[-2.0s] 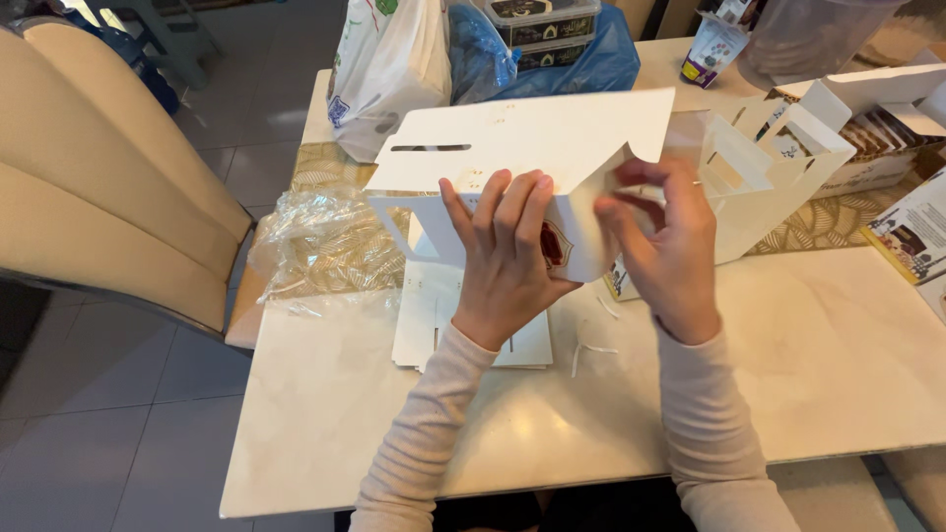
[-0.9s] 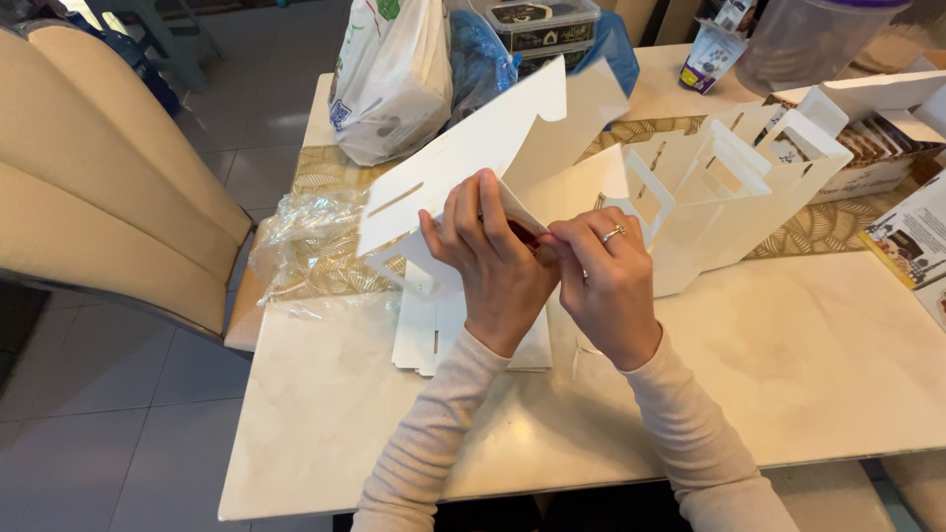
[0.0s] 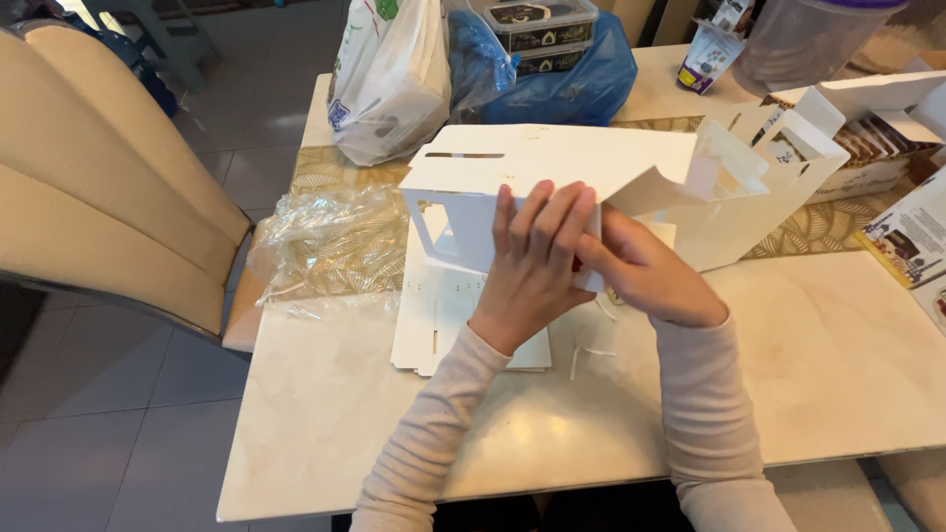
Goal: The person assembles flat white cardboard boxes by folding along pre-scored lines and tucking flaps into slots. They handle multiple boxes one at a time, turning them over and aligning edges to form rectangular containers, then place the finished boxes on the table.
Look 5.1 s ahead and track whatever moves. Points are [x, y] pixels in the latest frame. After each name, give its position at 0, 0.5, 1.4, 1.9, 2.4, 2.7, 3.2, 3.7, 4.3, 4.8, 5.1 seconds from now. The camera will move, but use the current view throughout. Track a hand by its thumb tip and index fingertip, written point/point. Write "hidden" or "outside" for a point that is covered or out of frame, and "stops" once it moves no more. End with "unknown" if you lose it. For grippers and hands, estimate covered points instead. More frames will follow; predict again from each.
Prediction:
white cardboard box with printed label: [540, 192] [562, 200] [552, 202] [553, 198] [556, 190] [565, 191] [566, 190] [562, 190] [562, 189] [581, 199] [573, 220]
left hand: [600, 278]/[580, 199] [576, 282]/[559, 206] [565, 269]/[524, 199] [563, 283]/[527, 200] [564, 281]/[521, 199] [580, 293]/[539, 201] [552, 287]/[508, 200] [564, 282]/[564, 217] [566, 280]/[561, 232] [549, 291]/[516, 198] [512, 237]/[480, 152]
right hand: [578, 241]/[560, 216] [618, 282]/[622, 217] [548, 254]/[570, 211] [539, 273]/[569, 194] [562, 253]/[571, 253] [559, 255]/[565, 256] [607, 247]/[597, 241] [566, 243]/[590, 211] [610, 217]/[630, 212] [786, 205]/[815, 185] [666, 231]/[685, 132]

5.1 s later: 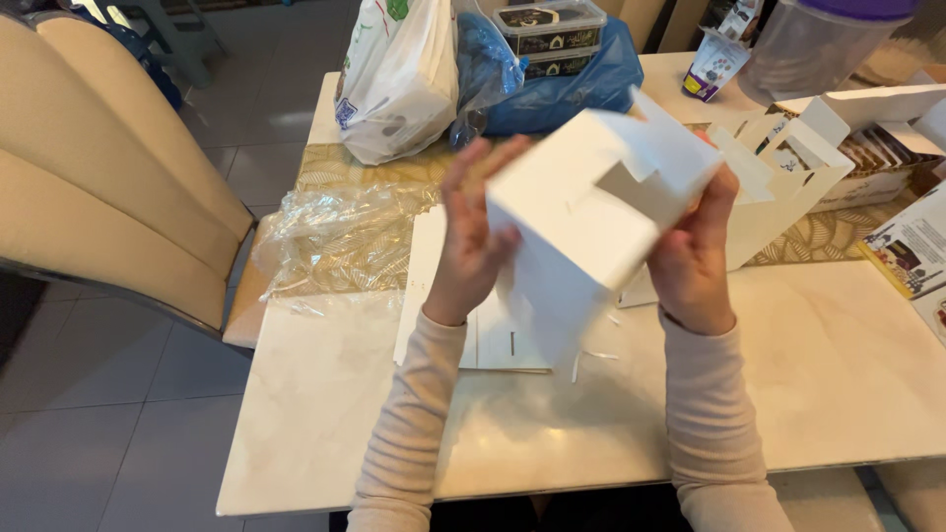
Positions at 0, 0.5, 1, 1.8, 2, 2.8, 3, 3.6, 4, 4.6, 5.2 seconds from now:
white cardboard box with printed label: [584, 222] [527, 279] [534, 300] [545, 295] [568, 275] [567, 270] [566, 262] [558, 238] [572, 241] [566, 239] [562, 220]
left hand: [523, 237]/[492, 152] [452, 188]/[523, 175] [472, 213]/[531, 204] [448, 237]/[538, 195] [534, 364]/[515, 201] [572, 361]/[569, 241] [575, 354]/[569, 235] [561, 263]/[501, 164] [581, 268]/[529, 163] [580, 266]/[566, 181] [568, 266]/[544, 198]
right hand: [677, 236]/[698, 137] [589, 244]/[582, 218] [574, 295]/[590, 276] [596, 293]/[614, 281] [644, 291]/[647, 250] [615, 284]/[613, 267] [588, 267]/[620, 224] [659, 271]/[637, 244] [652, 204]/[687, 187] [594, 235]/[598, 229] [603, 227]/[610, 232]

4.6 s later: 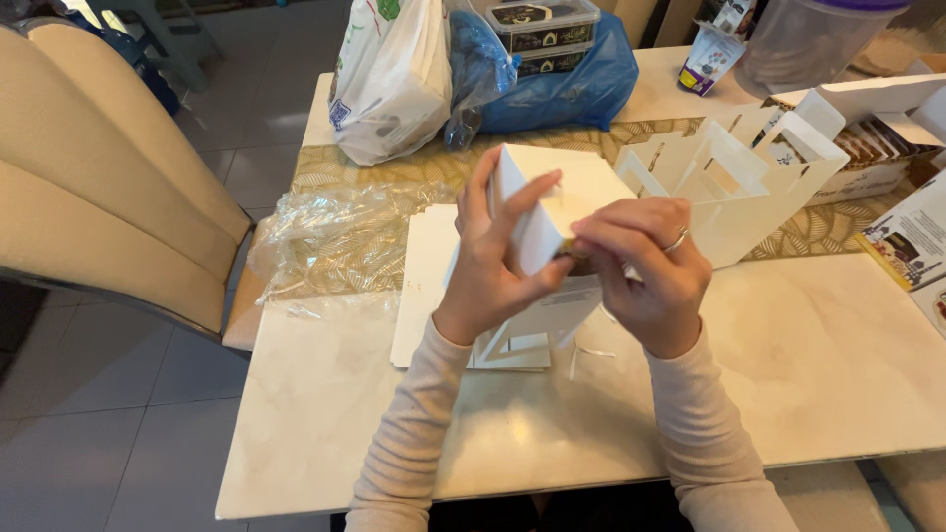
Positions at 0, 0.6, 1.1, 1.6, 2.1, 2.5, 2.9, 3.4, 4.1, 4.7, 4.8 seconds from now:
white cardboard box with printed label: [554, 236] [562, 219] [561, 229] [573, 256] [577, 263] [572, 254] [574, 255] [562, 233] [559, 220] [565, 221] [568, 221]
left hand: [569, 264]/[552, 178] [557, 264]/[531, 196] [538, 269]/[511, 194] [546, 324]/[574, 232] [550, 331]/[583, 243] [552, 323]/[580, 234] [563, 326]/[593, 237] [528, 306]/[522, 202] [536, 295]/[523, 202] [538, 301]/[537, 213] [539, 303]/[540, 213]
right hand: [581, 232]/[585, 226] [591, 224]/[597, 229] [616, 209]/[628, 214] [610, 225]/[609, 214] [604, 234]/[609, 224] [607, 228]/[611, 214] [611, 232]/[623, 226] [723, 198]/[733, 203] [617, 215]/[629, 193] [601, 229]/[607, 227] [604, 226]/[611, 224]

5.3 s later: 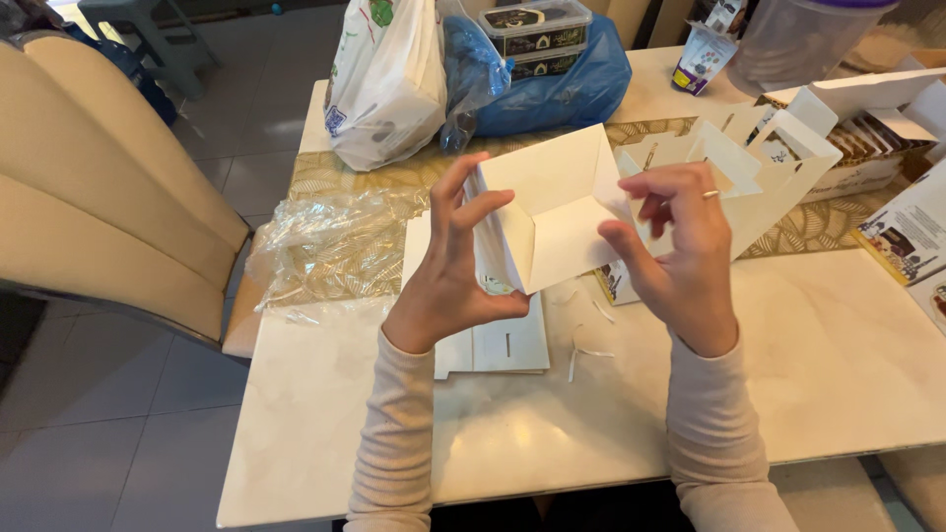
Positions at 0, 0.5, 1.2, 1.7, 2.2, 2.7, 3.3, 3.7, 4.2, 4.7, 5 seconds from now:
white cardboard box with printed label: [547, 214] [537, 236] [601, 184] [677, 197] [654, 242] stops
white cardboard box with printed label: [473, 328] [473, 328] [473, 328] [473, 328] [473, 328] [469, 299] [468, 242] [528, 193] [509, 183] [486, 207] [483, 210]
left hand: [529, 297]/[505, 195] [447, 189]/[449, 142] [488, 214]/[561, 220] [583, 256]/[596, 245] [579, 296]/[571, 298] [431, 269]/[413, 267] [422, 214]/[420, 205] [509, 192]/[480, 169] [482, 190]/[500, 205] [538, 211]/[502, 172] [483, 196]/[473, 189]
right hand: [597, 218]/[631, 187] [716, 215]/[668, 144] [618, 291]/[710, 138] [689, 197]/[704, 203] [584, 240]/[591, 234] [506, 285]/[531, 279] [506, 236]/[530, 198] [584, 193]/[547, 194] [602, 203]/[575, 233] [613, 242]/[561, 183] [538, 249]/[659, 121]

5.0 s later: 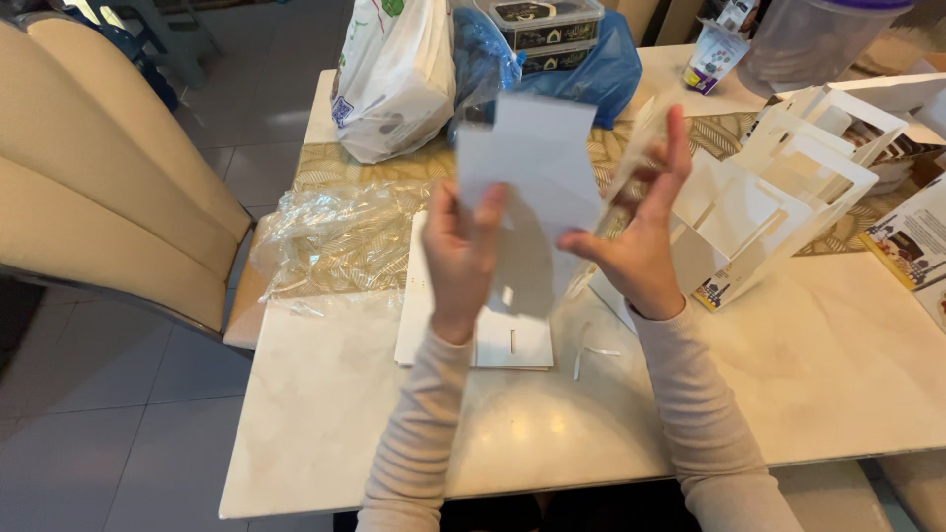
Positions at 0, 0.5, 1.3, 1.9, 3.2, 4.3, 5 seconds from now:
white cardboard box with printed label: [540, 199] [541, 206] [523, 246] [518, 243] [586, 273] [615, 180] [570, 260]
left hand: [502, 190]/[490, 182] [487, 199]/[497, 184] [495, 205]/[503, 201] [501, 213]/[513, 196] [563, 377]/[545, 177] [575, 289]/[464, 152] [491, 271]/[515, 190]
right hand: [557, 244]/[683, 116] [546, 215]/[587, 158] [503, 267]/[536, 223] [508, 273]/[534, 225] [578, 326]/[557, 279] [602, 242]/[662, 223] [636, 339]/[675, 220]

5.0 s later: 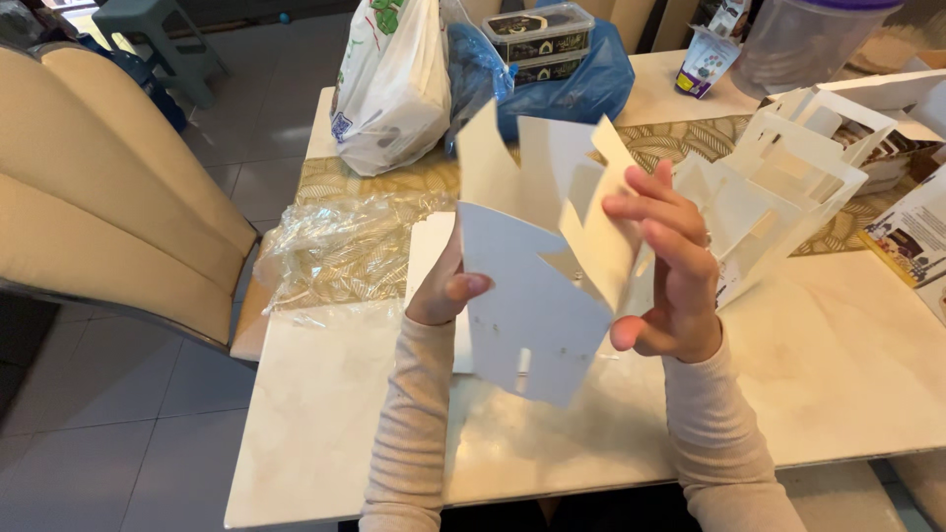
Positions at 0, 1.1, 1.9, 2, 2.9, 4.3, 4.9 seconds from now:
white cardboard box with printed label: [547, 266] [547, 277] [590, 192] [588, 184] [571, 198] [582, 219] [568, 204]
left hand: [480, 279]/[504, 201] [494, 276]/[515, 184] [578, 308]/[487, 160] [584, 291]/[487, 152] [540, 289]/[486, 160] [570, 292]/[546, 204] [560, 270]/[532, 188]
right hand: [618, 341]/[647, 225] [593, 317]/[583, 269] [602, 238]/[602, 239] [591, 248]/[593, 243] [563, 290]/[585, 206] [617, 215]/[660, 200] [574, 240]/[576, 229]

